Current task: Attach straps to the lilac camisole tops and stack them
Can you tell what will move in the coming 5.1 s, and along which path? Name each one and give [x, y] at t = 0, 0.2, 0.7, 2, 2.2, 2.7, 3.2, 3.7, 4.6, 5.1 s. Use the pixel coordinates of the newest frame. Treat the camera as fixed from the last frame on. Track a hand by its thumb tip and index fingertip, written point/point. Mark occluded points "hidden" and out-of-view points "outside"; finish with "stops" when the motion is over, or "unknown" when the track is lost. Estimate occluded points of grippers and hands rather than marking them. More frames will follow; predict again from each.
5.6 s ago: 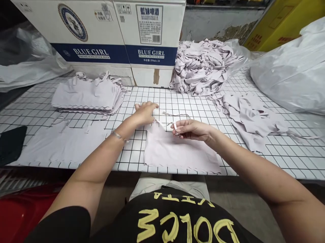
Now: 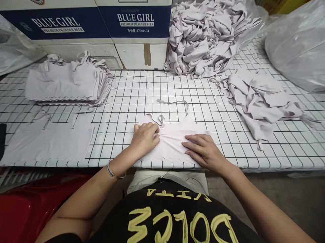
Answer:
lilac camisole top with straps: [172, 142] [173, 141] [174, 142] [169, 148] [168, 148] [167, 149] [167, 150] [167, 149] [166, 142] [168, 138]
left hand: [156, 134]/[156, 134] [144, 139]/[139, 139] [160, 162]/[162, 148] [162, 139]/[157, 135] [162, 135]/[157, 134] [159, 138]/[158, 127] [160, 138]/[158, 128] [160, 138]/[158, 129] [191, 179]/[204, 162] [197, 178]/[208, 158]
right hand: [189, 152]/[183, 144] [203, 149]/[202, 142] [195, 160]/[190, 150] [173, 138]/[173, 136] [169, 136]/[166, 125] [164, 142]/[160, 124] [163, 141]/[159, 124] [163, 141]/[159, 125] [195, 113]/[189, 110] [204, 100]/[210, 91]

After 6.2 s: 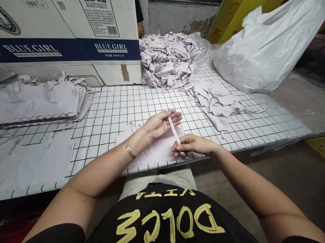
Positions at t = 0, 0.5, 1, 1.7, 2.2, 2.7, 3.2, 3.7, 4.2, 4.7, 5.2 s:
lilac camisole top with straps: [155, 148] [154, 148] [154, 148] [154, 150] [154, 150] [153, 150] [153, 151] [154, 151] [156, 146] [151, 143] [224, 125]
left hand: [171, 111]/[175, 112] [168, 137]/[162, 135] [167, 138]/[163, 136] [168, 136]/[166, 137] [168, 136]/[166, 138] [167, 136]/[166, 139] [166, 137]/[165, 139] [167, 137]/[165, 139] [139, 144]/[130, 138] [127, 144]/[119, 146] [220, 89]/[227, 86]
right hand: [176, 149]/[173, 152] [177, 116]/[173, 117] [176, 121]/[175, 119] [172, 128]/[175, 124] [170, 132]/[170, 130] [169, 133]/[169, 131] [170, 134]/[168, 133] [165, 133]/[166, 129] [176, 127]/[184, 126] [183, 147]/[189, 145] [295, 127]/[295, 127]

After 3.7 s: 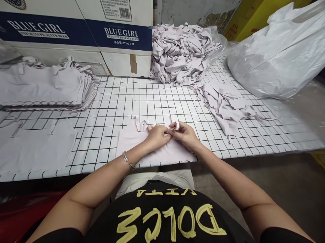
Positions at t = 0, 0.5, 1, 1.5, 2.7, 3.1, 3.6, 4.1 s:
lilac camisole top with straps: [156, 148] [159, 144] [159, 143] [249, 133] [313, 121] stops
lilac camisole top with straps: hidden hidden hidden hidden [235, 98] [240, 89] [214, 69] [157, 107]
left hand: [171, 136]/[169, 138] [142, 141]/[134, 133] [132, 140]/[122, 141] [243, 90]/[251, 87] [243, 153]/[238, 155] [218, 118]/[217, 118] [202, 76]/[198, 81] [169, 77]/[168, 70]
right hand: [171, 131]/[172, 127] [183, 126]/[190, 126] [188, 148]/[194, 147] [319, 141]/[317, 140] [243, 106]/[244, 104] [266, 69]/[259, 77] [283, 8]/outside [175, 85]/[171, 49]

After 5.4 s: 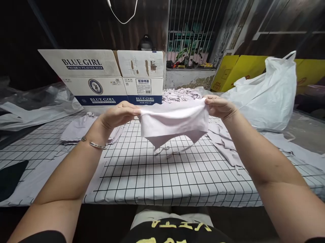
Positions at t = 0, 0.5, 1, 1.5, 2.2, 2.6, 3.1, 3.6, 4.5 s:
lilac camisole top with straps: [174, 123] [193, 128] [182, 133] [163, 124] [165, 101] [167, 148] [168, 161] [168, 165] [169, 166]
right hand: [204, 102]/[207, 104] [202, 102]/[204, 104] [178, 106]/[184, 112] [186, 145]/[183, 144] [191, 96]/[193, 96] [197, 156]/[196, 158] [198, 169]/[199, 170] [198, 175]/[199, 173] [157, 187]/[150, 168]

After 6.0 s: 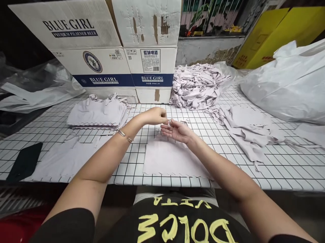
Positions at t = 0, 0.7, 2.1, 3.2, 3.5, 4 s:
left hand: [165, 123]/[166, 121] [168, 121]/[170, 123] [167, 148]/[164, 150] [165, 153]/[161, 147] [157, 164]/[161, 153] [165, 142]/[163, 143]
right hand: [170, 120]/[164, 123] [168, 134]/[168, 135] [168, 145]/[170, 146] [162, 132]/[164, 127] [158, 125]/[160, 118] [167, 123]/[168, 119]

